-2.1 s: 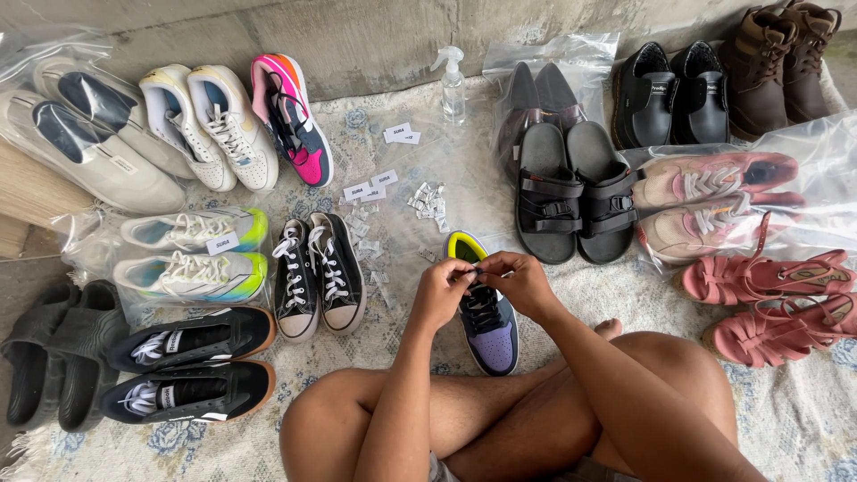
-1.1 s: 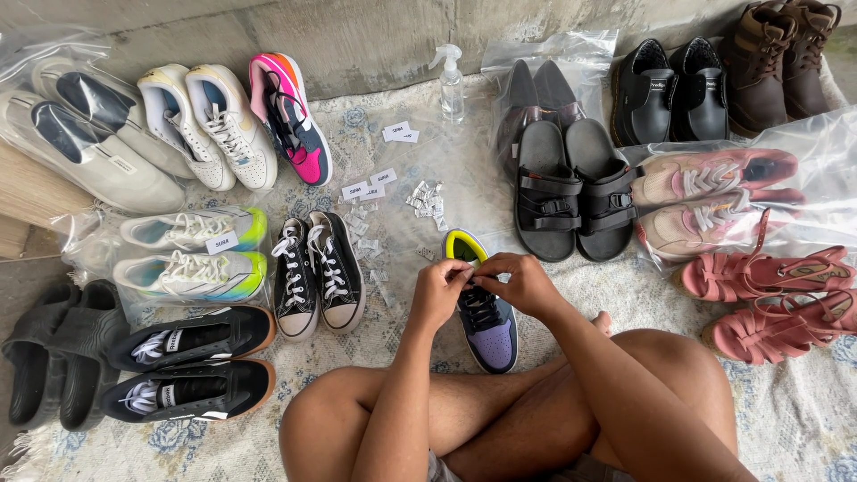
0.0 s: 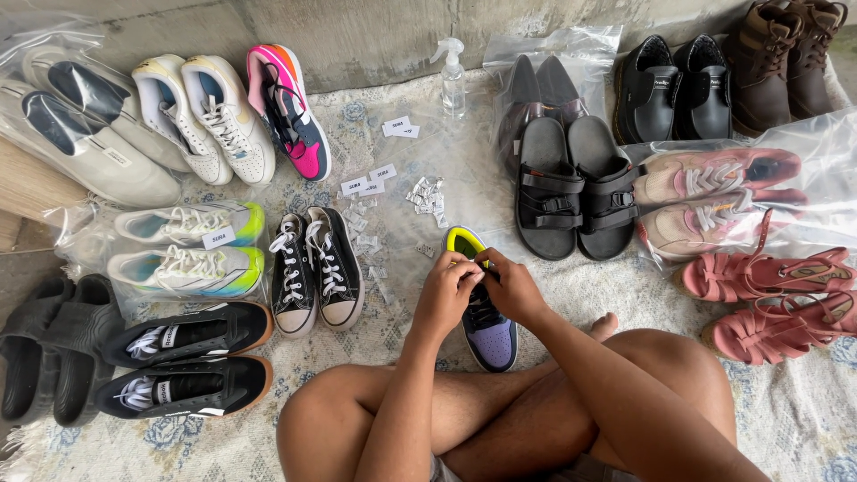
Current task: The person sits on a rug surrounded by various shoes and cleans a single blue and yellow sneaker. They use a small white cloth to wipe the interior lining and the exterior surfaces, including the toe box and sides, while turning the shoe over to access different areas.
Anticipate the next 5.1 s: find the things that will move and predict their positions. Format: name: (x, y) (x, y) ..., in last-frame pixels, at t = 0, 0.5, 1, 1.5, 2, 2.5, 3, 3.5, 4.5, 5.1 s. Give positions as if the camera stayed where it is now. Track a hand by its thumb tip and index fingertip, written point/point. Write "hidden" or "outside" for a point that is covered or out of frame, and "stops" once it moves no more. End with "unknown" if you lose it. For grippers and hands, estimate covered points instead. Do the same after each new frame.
left hand: (479, 272)/(477, 272) (474, 270)/(473, 270) (471, 270)/(469, 270) (462, 269)/(461, 272) (452, 274)/(452, 277) (446, 277)/(447, 282) (443, 278)/(445, 284) (467, 278)/(451, 286) (452, 274)/(449, 295) (448, 280)/(445, 300)
right hand: (485, 276)/(473, 263) (481, 279)/(477, 267) (481, 270)/(478, 270) (484, 261)/(483, 266) (488, 263)/(489, 271) (493, 264)/(495, 272) (497, 263)/(499, 271) (488, 261)/(490, 277) (493, 263)/(502, 272) (497, 264)/(505, 274)

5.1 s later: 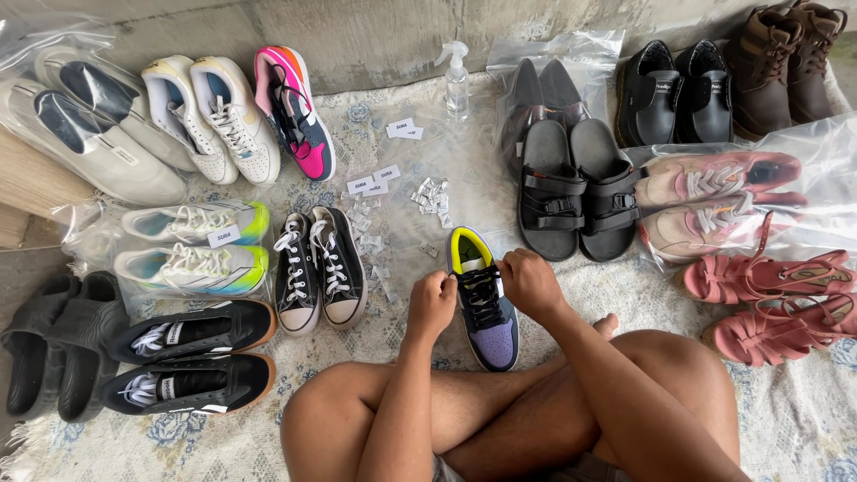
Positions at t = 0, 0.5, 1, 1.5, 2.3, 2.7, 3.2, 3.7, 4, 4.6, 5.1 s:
left hand: (451, 279)/(448, 298) (460, 259)/(471, 242) (476, 263)/(477, 258) (471, 269)/(473, 265) (484, 259)/(480, 268) (482, 259)/(472, 273) (493, 252)/(478, 263) (486, 273)/(472, 264) (480, 266)/(466, 264) (474, 244)/(468, 252) (478, 263)/(475, 259)
right hand: (499, 264)/(507, 274) (471, 295)/(500, 229) (467, 322)/(499, 239) (469, 326)/(506, 260) (467, 323)/(505, 258) (469, 328)/(500, 273) (463, 324)/(500, 269) (460, 320)/(499, 270) (458, 319)/(498, 270) (457, 319)/(497, 269) (452, 321)/(506, 267)

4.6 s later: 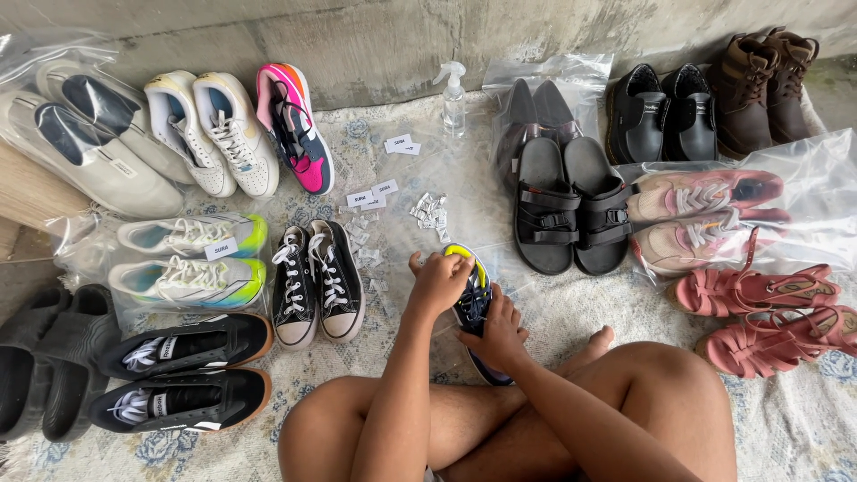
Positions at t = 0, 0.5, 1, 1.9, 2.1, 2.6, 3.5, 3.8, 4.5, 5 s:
left hand: (474, 258)/(468, 267) (478, 278)/(474, 273) (478, 285)/(472, 287) (483, 283)/(470, 291) (487, 278)/(484, 281) (484, 275)/(483, 283) (453, 273)/(462, 269) (446, 291)/(439, 275) (458, 298)/(457, 292) (461, 299)/(459, 294)
right hand: (456, 333)/(496, 284) (452, 335)/(505, 282) (457, 349)/(504, 289) (459, 345)/(497, 297) (459, 346)/(497, 297) (460, 345)/(497, 301) (459, 347)/(503, 299) (467, 328)/(500, 272) (486, 283)/(474, 263) (487, 283)/(476, 268)

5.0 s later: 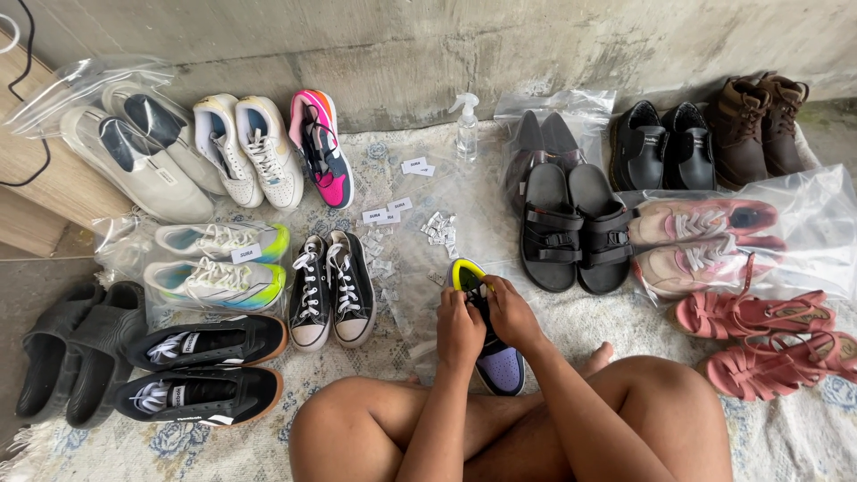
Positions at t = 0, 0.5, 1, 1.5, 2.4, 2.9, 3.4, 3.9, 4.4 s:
purple and navy sneaker with yellow collar: (489, 327) (490, 327) (487, 328) (488, 325) (482, 310) (478, 304) (480, 305) (482, 300) (480, 297)
left hand: (467, 305)/(466, 301) (464, 304)/(468, 301) (445, 294)/(438, 289) (462, 304)/(449, 287) (479, 302)/(452, 264) (479, 308)/(457, 267) (481, 314)/(470, 275) (483, 312)/(468, 276) (472, 313)/(457, 272)
right hand: (492, 291)/(483, 278) (484, 291)/(485, 280) (512, 284)/(511, 272) (506, 293)/(502, 279) (487, 299)/(492, 258) (486, 308)/(488, 268) (492, 307)/(488, 270) (495, 300)/(496, 260) (493, 304)/(500, 257)

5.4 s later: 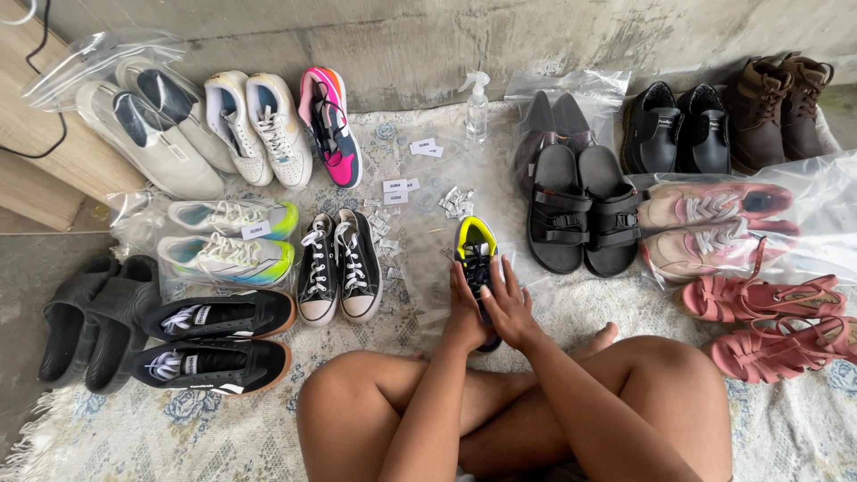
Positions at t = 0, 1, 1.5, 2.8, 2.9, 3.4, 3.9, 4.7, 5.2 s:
purple and navy sneaker with yellow collar: (478, 283) (483, 282) (482, 281) (478, 283) (479, 282) (491, 286) (499, 286) (484, 278) (484, 280)
left hand: (502, 324)/(457, 264) (514, 322)/(469, 263) (505, 312)/(468, 265) (501, 331)/(506, 290) (494, 332)/(508, 300) (470, 340)/(494, 327) (482, 313)/(483, 288) (513, 288)/(515, 258) (464, 287)/(454, 267)
right hand: (480, 287)/(492, 256) (479, 268)/(489, 239) (484, 285)/(502, 254) (512, 311)/(510, 278) (509, 300)/(512, 267) (525, 245)/(541, 231) (525, 262)/(553, 258) (512, 288)/(515, 253) (533, 275)/(552, 257)

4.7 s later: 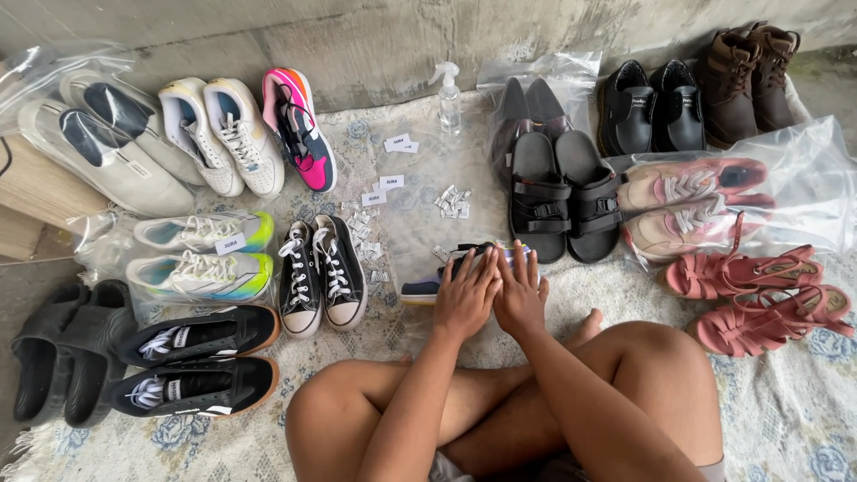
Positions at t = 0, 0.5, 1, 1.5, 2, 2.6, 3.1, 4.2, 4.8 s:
left hand: (498, 283)/(498, 252) (449, 286)/(438, 265) (464, 288)/(451, 268) (471, 291)/(464, 266) (449, 277)/(433, 258) (446, 281)/(428, 268) (484, 288)/(468, 269) (450, 287)/(439, 268) (481, 299)/(472, 271)
right hand: (498, 282)/(497, 246) (518, 268)/(536, 247) (512, 269)/(528, 249) (481, 280)/(481, 256) (488, 269)/(501, 242) (515, 265)/(526, 246) (476, 278)/(475, 250) (532, 260)/(539, 254) (509, 253)/(515, 244)

